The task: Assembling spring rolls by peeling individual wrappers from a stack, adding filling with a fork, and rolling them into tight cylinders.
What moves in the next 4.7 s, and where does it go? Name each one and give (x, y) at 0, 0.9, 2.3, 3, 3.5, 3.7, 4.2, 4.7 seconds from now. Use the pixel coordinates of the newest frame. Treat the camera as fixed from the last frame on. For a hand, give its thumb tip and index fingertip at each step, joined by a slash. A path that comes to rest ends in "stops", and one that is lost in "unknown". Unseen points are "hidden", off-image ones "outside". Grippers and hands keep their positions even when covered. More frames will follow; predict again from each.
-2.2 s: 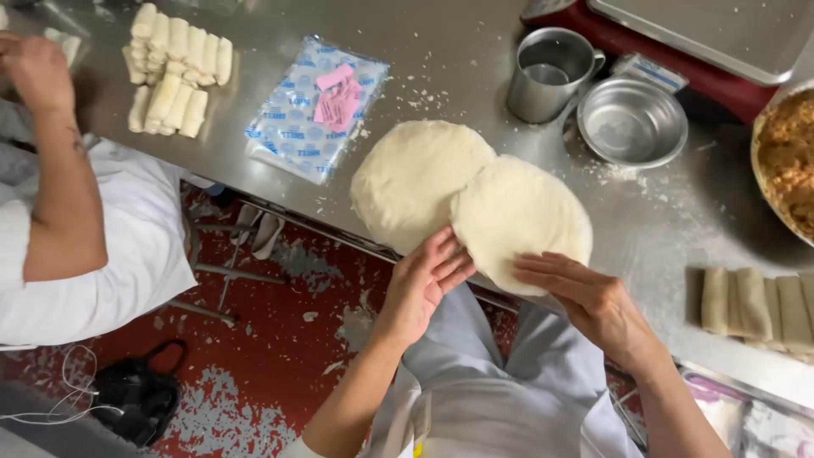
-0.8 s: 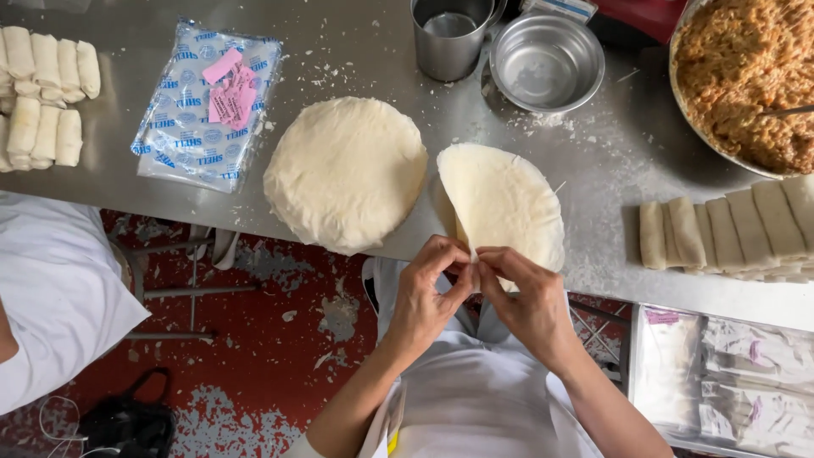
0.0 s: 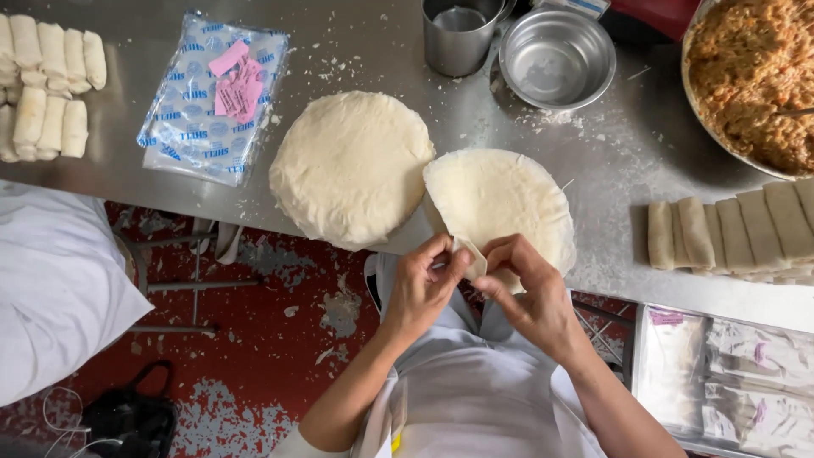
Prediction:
thin stack of round wrappers: (501, 214) (500, 219) (508, 230) (515, 238) (511, 235) (500, 236) (371, 133) (646, 138)
round pale wrapper: hidden hidden hidden hidden (475, 255) (465, 256) (321, 179) (350, 168)
left hand: (465, 254)/(456, 273) (464, 264)/(455, 258) (448, 262)/(452, 246) (457, 224)/(452, 201) (459, 234)/(453, 197) (476, 192)/(465, 196) (353, 157)/(331, 109) (374, 170)/(358, 119)
right hand: (477, 280)/(489, 272) (482, 258)/(480, 275) (474, 277)/(463, 247) (460, 237)/(468, 217) (556, 241)/(521, 186) (501, 206)/(534, 215) (408, 88)/(402, 110) (773, 133)/(767, 92)

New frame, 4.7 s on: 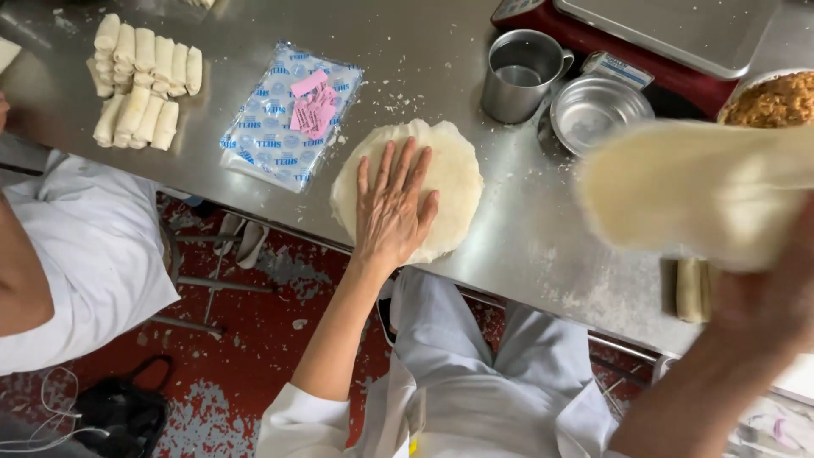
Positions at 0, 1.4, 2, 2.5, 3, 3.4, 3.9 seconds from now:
thin stack of round wrappers: (693, 191) (561, 231) (554, 242) (566, 262) (488, 160) (467, 151) (665, 142)
round pale wrapper: hidden hidden (512, 278) (498, 268) (399, 183) (391, 197) (410, 190)
left hand: (435, 193)/(429, 147) (525, 269)/(524, 263) (492, 275)/(489, 275) (495, 253)/(492, 250) (350, 168)/(351, 166) (437, 202)/(427, 150) (475, 213)/(461, 151)
right hand: (812, 197)/(804, 164) (519, 286)/(527, 284) (568, 254)/(561, 263) (642, 258)/(608, 241) (533, 121)/(540, 130) (504, 87)/(506, 105) (738, 113)/(726, 90)

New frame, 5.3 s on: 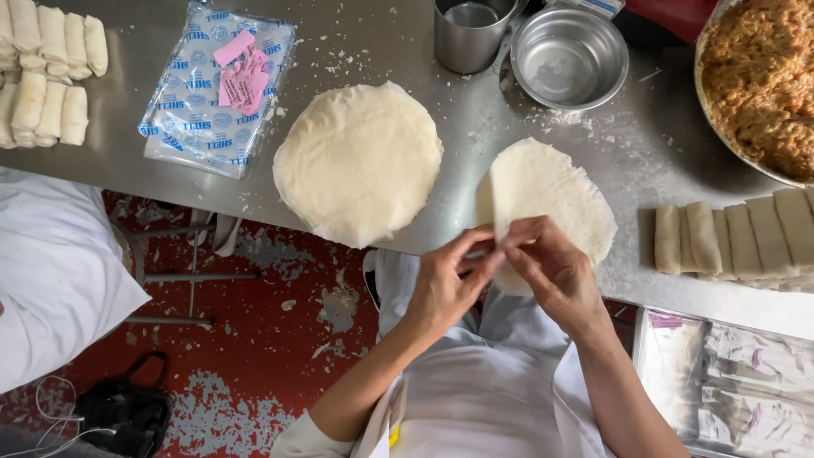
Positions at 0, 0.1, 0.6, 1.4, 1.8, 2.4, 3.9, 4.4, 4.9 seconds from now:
thin stack of round wrappers: (549, 207) (554, 204) (539, 215) (560, 209) (552, 219) (549, 232) (500, 213) (497, 238) (493, 237)
round pale wrapper: hidden hidden hidden hidden hidden hidden (601, 220) (482, 130) (364, 159)
left hand: (503, 259)/(503, 241) (512, 259)/(521, 244) (453, 224)/(475, 207) (498, 245)/(498, 234) (486, 254)/(483, 261) (481, 270)/(488, 239) (545, 242)/(535, 177) (489, 304)/(501, 286) (423, 275)/(443, 267)
right hand: (506, 251)/(503, 242) (501, 249)/(537, 197) (577, 298)/(547, 275) (503, 237)/(496, 244) (556, 231)/(545, 236) (575, 248)/(570, 244) (676, 167)/(651, 178) (524, 23)/(524, 73) (416, 143)/(419, 96)

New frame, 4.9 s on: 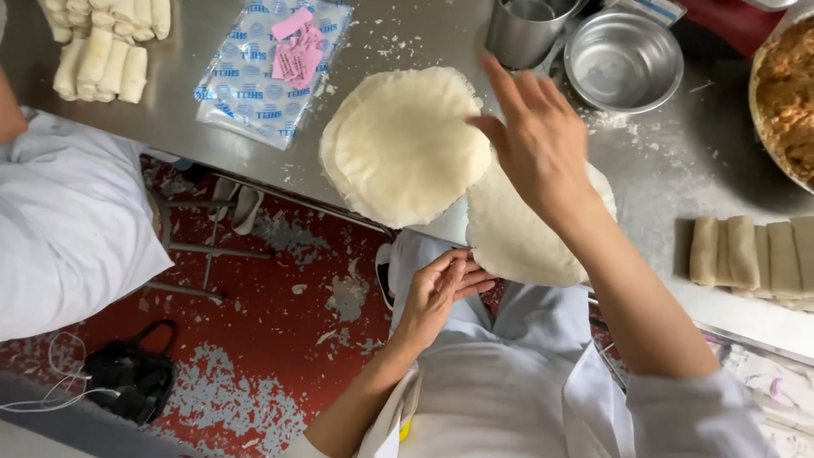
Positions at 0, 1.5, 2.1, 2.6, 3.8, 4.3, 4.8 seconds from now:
thin stack of round wrappers: (537, 229) (570, 198) (565, 203) (564, 207) (575, 209) (578, 208) (573, 219)
left hand: (464, 260)/(481, 255) (519, 232)/(521, 228) (519, 234)/(520, 232) (511, 232)/(510, 226) (525, 232)/(527, 237) (530, 237)/(512, 237) (516, 236)/(526, 216)
right hand: (473, 128)/(484, 82) (531, 232)/(529, 227) (532, 232)/(528, 230) (526, 239)/(521, 236) (536, 232)/(529, 235) (539, 228)/(531, 243) (521, 250)/(538, 232)

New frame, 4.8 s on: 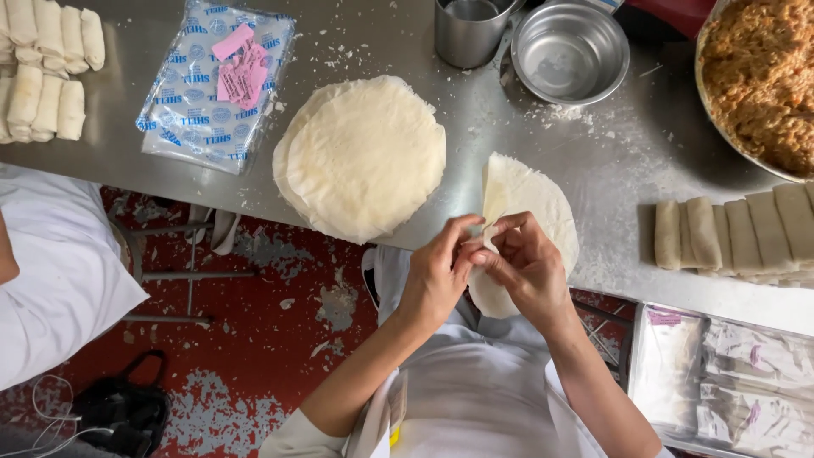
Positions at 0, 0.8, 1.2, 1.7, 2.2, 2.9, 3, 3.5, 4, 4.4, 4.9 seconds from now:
thin stack of round wrappers: (525, 223) (535, 232) (539, 226) (528, 239) (510, 234) hidden hidden hidden hidden hidden hidden
round translucent wrapper: hidden hidden hidden hidden hidden (493, 143) (535, 166) (598, 202) (577, 156) (528, 210) (525, 207)
left hand: (472, 245)/(479, 223) (466, 252)/(477, 233) (483, 239)/(499, 206) (495, 215)/(492, 192) (477, 202)/(488, 188) (376, 151)/(358, 103) (381, 155)/(359, 100) (546, 237)/(587, 213) (529, 213)/(550, 201) (508, 275)/(548, 237) (522, 283)/(542, 226)
right hand: (477, 258)/(493, 238) (531, 247)/(519, 239) (528, 241)/(526, 236) (517, 223)/(520, 217) (512, 200)/(515, 210) (552, 109)/(534, 129) (604, 144)/(586, 168) (633, 219)/(611, 183) (674, 212)/(658, 220) (568, 158)/(570, 114) (544, 121)/(550, 83)

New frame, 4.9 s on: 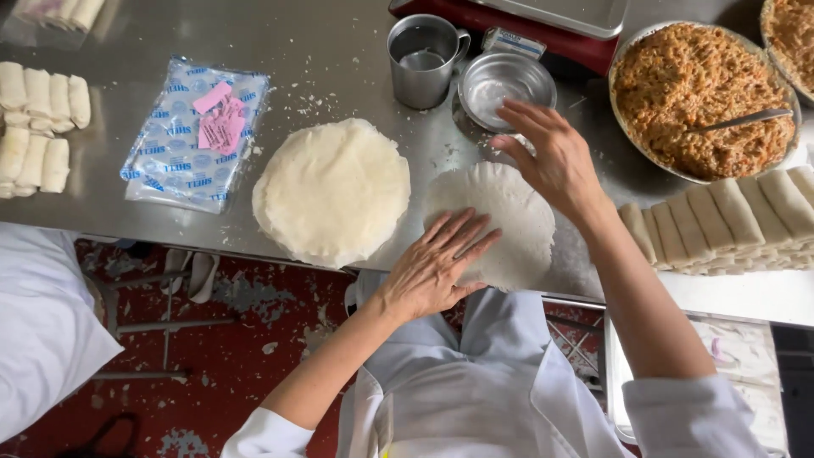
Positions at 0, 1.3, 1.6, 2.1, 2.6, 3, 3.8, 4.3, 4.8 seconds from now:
metal fork: (744, 120) hidden (792, 96) (787, 120) outside (553, 226) (545, 254) (752, 155) (729, 124)
portion of orange filling: hidden hidden hidden hidden (769, 65) (506, 218) (489, 252) stops
left hand: (491, 286)/(503, 233) (487, 279)/(489, 225) (468, 267)/(474, 225) (497, 268)/(497, 214) (495, 268)/(494, 212) (473, 275)/(445, 210) (496, 275)/(482, 218) stops
right hand: (492, 144)/(494, 113) (721, 138)/(721, 132) outside outside outside (582, 235)/(573, 228) (586, 266)/(569, 247) outside/(803, 133) (807, 109)/(773, 115)

